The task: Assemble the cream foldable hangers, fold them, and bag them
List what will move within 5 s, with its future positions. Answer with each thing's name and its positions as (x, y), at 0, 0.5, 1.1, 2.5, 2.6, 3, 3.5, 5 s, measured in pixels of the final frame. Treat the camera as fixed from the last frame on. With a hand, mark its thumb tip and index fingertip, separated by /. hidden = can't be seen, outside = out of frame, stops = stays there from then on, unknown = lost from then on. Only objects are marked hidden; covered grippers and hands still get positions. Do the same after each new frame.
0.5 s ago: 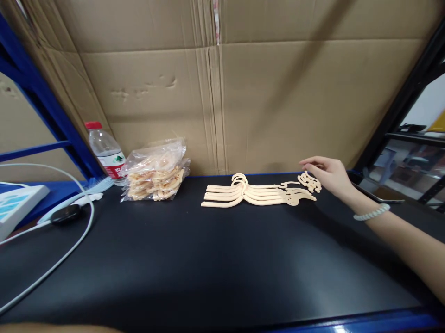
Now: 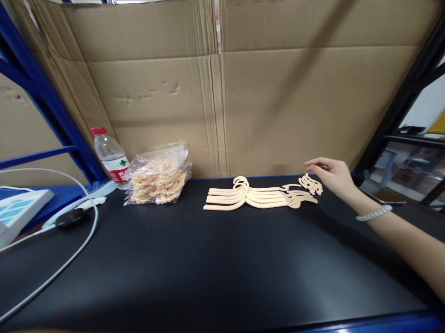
cream plastic hanger body: (245, 200) (245, 200) (245, 200) (245, 200) (245, 200) (245, 200) (260, 193) (265, 200)
small cream hanger end piece: hidden hidden (305, 181) (225, 215) (223, 218) (201, 203) (190, 198) (191, 202)
right hand: (310, 166)/(304, 166) (310, 174)/(307, 175) (307, 184)/(308, 187) (251, 215)/(248, 219) (249, 223)/(245, 227) (263, 208)/(265, 208) (272, 199)/(264, 194) (271, 204)/(264, 205)

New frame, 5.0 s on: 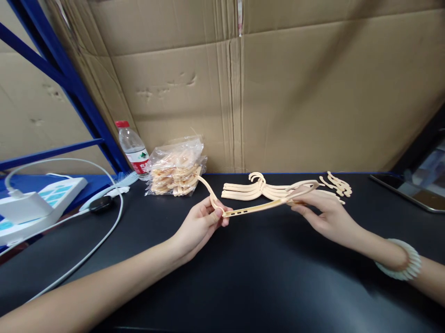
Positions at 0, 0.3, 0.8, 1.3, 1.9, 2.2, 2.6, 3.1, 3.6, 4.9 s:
cream plastic hanger body: (286, 199) (284, 201) (280, 185) (269, 212) (269, 216) stops
small cream hanger end piece: (213, 197) (206, 196) (209, 203) (204, 216) (207, 216) (203, 221) stops
small cream hanger end piece: hidden hidden hidden hidden hidden hidden hidden hidden (332, 178) (241, 212)
left hand: (229, 209)/(222, 212) (227, 207)/(216, 209) (238, 227)/(233, 227) (251, 272)/(257, 233) (250, 265)/(257, 236) (246, 210)/(250, 194) (244, 190)/(247, 181) (239, 223)/(250, 205) (243, 242)/(259, 231) (258, 229)/(255, 226)
right hand: (295, 204)/(286, 204) (292, 210)/(283, 206) (292, 198)/(285, 193) (291, 222)/(285, 224) (293, 223)/(293, 226) (280, 200)/(273, 188) (269, 189)/(271, 178) (336, 180)/(332, 182) (329, 183)/(331, 185) (254, 204)/(254, 210)

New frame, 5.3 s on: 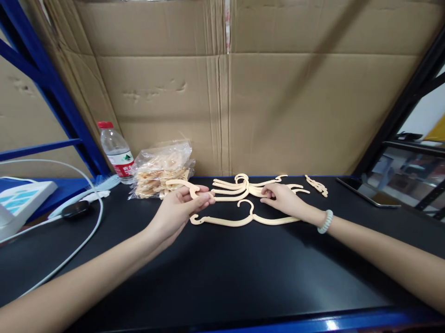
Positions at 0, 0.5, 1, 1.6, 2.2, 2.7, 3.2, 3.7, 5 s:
cream plastic hanger body: (247, 192) (257, 184) (275, 189) (275, 198) (269, 202) (271, 181) (258, 199) (257, 224) (254, 210)
small cream hanger end piece: (191, 188) (191, 193) (201, 196) (203, 201) (193, 201) (192, 208) (185, 235) (178, 230) (188, 217)
left hand: (214, 195)/(209, 191) (215, 200)/(211, 196) (221, 203)/(215, 207) (223, 213)/(212, 212) (218, 209)/(205, 211) (218, 204)/(210, 208) (240, 263)/(249, 243) (220, 238)/(237, 228) (236, 249)/(239, 215)
right hand: (264, 199)/(263, 196) (267, 190)/(270, 191) (281, 193)/(277, 194) (281, 199)/(274, 201) (278, 207)/(270, 207) (279, 196)/(276, 190) (269, 212)/(265, 213) (272, 232)/(272, 234) (294, 212)/(284, 203)

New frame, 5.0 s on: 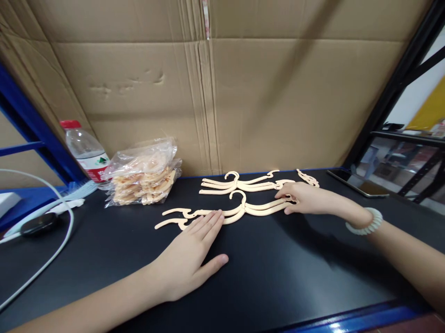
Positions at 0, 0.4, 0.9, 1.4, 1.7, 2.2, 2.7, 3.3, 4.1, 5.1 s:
cream plastic hanger body: (235, 186) (235, 186) (235, 186) (235, 186) (235, 186) (235, 186) (238, 179) (267, 190) (262, 208) (243, 202)
small cream hanger end piece: hidden hidden (306, 177) (307, 177) (270, 171) (194, 214) (176, 210) (176, 192) (179, 203) (156, 248)
left hand: (224, 257)/(227, 218) (221, 253)/(228, 215) (224, 266)/(242, 261) (223, 265)/(241, 261) (228, 256)/(240, 235) (208, 214)/(205, 221) (203, 215)/(197, 218) (197, 205)/(194, 206) (203, 220)/(191, 222) (229, 298)/(244, 253)
right hand: (285, 210)/(276, 200) (294, 172)/(293, 175) (306, 179)/(312, 182) (311, 178)/(310, 181) (285, 171)/(281, 172) (235, 194)/(232, 197) (252, 186)/(254, 188) (275, 199)/(268, 197) (275, 209)/(264, 209) (264, 215)/(259, 212)

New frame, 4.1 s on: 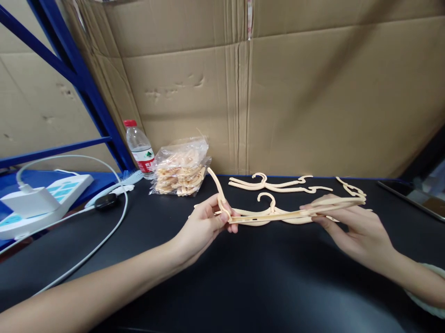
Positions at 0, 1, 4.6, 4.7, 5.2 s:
cream plastic hanger body: (306, 213) (280, 203) (276, 215) stops
small cream hanger end piece: (221, 196) (204, 234) (203, 220) stops
left hand: (241, 215)/(229, 216) (266, 298)/(281, 256) (244, 215)/(245, 193) (259, 234)/(271, 223) (255, 242)/(268, 235)
right hand: (317, 215)/(305, 214) (300, 220)/(294, 216) (356, 185)/(362, 189) (354, 192)/(365, 196) (358, 187)/(356, 191)

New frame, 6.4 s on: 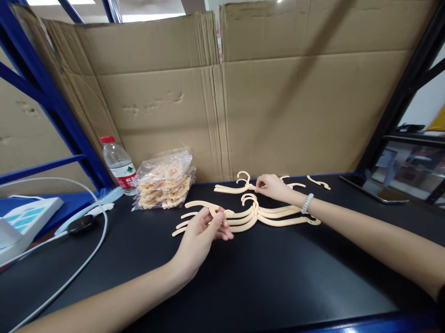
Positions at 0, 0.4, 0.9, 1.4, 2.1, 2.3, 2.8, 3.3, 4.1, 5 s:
cream plastic hanger body: (248, 186) (270, 179) (286, 198) (284, 205) (283, 212) (284, 213) (283, 207) (284, 212) (281, 219) (269, 204)
small cream hanger end piece: (209, 207) (194, 216) (207, 212) (210, 216) (205, 217) (203, 219) (205, 215) (211, 219) (206, 216) (202, 238)
left hand: (227, 211)/(225, 216) (222, 213)/(215, 216) (228, 223)/(221, 225) (230, 230)/(221, 230) (229, 230)/(219, 233) (229, 230)/(219, 233) (229, 231)/(217, 231) (231, 242)/(222, 238) (226, 236)/(216, 234) (261, 315)/(266, 306)
right hand: (255, 188)/(259, 190) (276, 184)/(270, 180) (290, 204)/(280, 198) (290, 209)/(278, 203) (287, 217)/(280, 219) (290, 217)/(278, 212) (290, 211)/(277, 203) (290, 217)/(278, 217) (290, 220)/(278, 218) (280, 214)/(271, 203)

